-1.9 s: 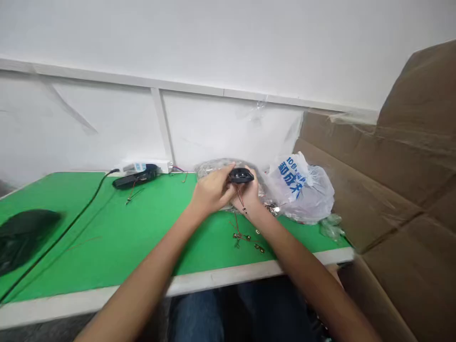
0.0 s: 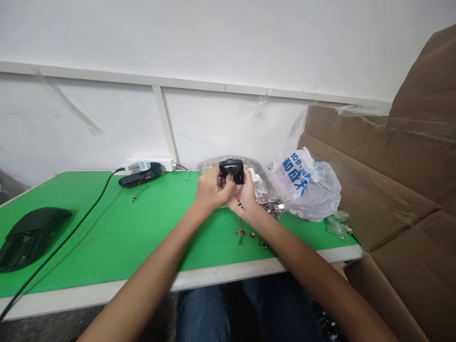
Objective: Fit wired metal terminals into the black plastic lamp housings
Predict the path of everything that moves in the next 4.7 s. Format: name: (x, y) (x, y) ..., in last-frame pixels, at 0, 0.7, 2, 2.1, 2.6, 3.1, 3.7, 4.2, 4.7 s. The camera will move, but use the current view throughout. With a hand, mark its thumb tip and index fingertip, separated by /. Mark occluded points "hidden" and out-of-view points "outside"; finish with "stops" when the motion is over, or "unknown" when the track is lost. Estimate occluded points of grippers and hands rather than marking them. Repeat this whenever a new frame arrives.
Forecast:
black plastic housing with wires: (232, 171) (238, 176) (238, 181) (238, 181) (239, 175) (233, 169) (238, 173) (243, 181) (235, 179)
left hand: (229, 177)/(230, 170) (232, 185)/(237, 167) (237, 185)/(238, 169) (236, 184)/(238, 169) (236, 182)/(235, 163) (231, 172)/(231, 164) (233, 179)/(233, 162) (237, 188)/(241, 168) (232, 196)/(237, 164)

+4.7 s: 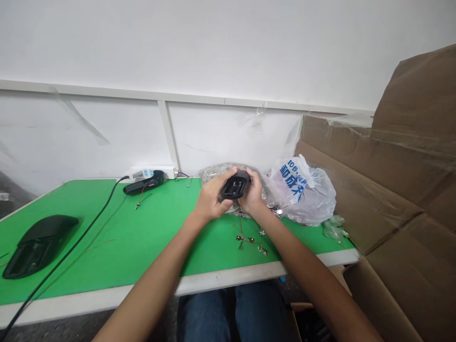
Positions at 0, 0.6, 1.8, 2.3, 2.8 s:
black plastic housing with wires: (235, 186) (232, 180) outside hidden hidden
left hand: (233, 203)/(237, 173) (235, 184)/(230, 175) outside unknown
right hand: (247, 169)/(239, 170) (243, 167)/(241, 167) (250, 173)/(242, 174) (231, 198)/(233, 182) (237, 197)/(240, 183)

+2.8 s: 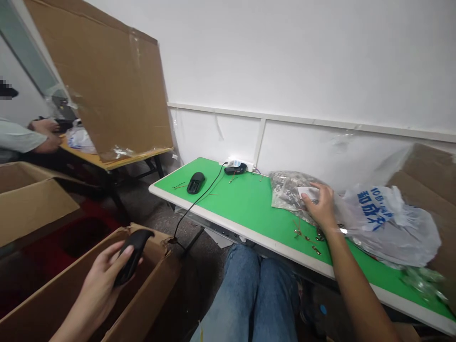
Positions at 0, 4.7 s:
white plastic bag with blue print: (388, 226) (376, 216)
left hand: (143, 255)/(130, 246) (246, 201)/(249, 197)
right hand: (302, 194)/(307, 185) (393, 204)/(375, 201)

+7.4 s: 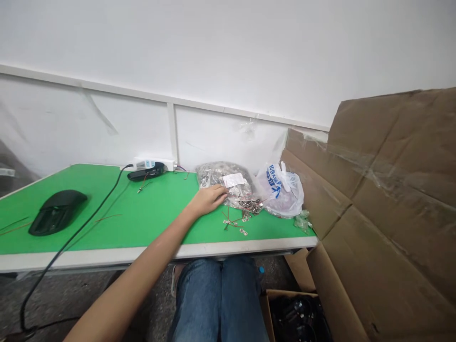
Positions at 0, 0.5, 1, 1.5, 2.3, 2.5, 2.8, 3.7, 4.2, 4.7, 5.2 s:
black plastic housing with wires: hidden hidden hidden (218, 165) (217, 173) (219, 172) (222, 172) (225, 180) (224, 178) (218, 174) (219, 176)
left hand: (226, 195)/(228, 194) (222, 188)/(224, 188) (201, 171)/(203, 171) (211, 175)/(204, 161) (219, 178)/(215, 174) (222, 181)/(216, 179) (226, 184)/(222, 181) (226, 182)/(227, 174) (225, 180)/(221, 172) (220, 175)/(216, 170) (220, 176)/(217, 171)

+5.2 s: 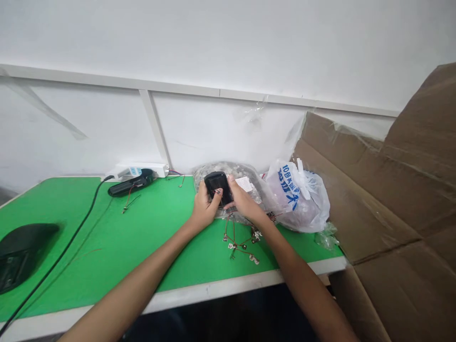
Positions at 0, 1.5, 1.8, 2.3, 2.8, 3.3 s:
left hand: (221, 190)/(216, 181) (218, 190)/(214, 179) (218, 188)/(217, 183) (220, 189)/(221, 186) stops
right hand: (227, 175)/(214, 181) (239, 172)/(224, 179) (247, 168)/(235, 177) (247, 171)/(235, 178) (249, 170)/(237, 177) (248, 171)/(238, 177)

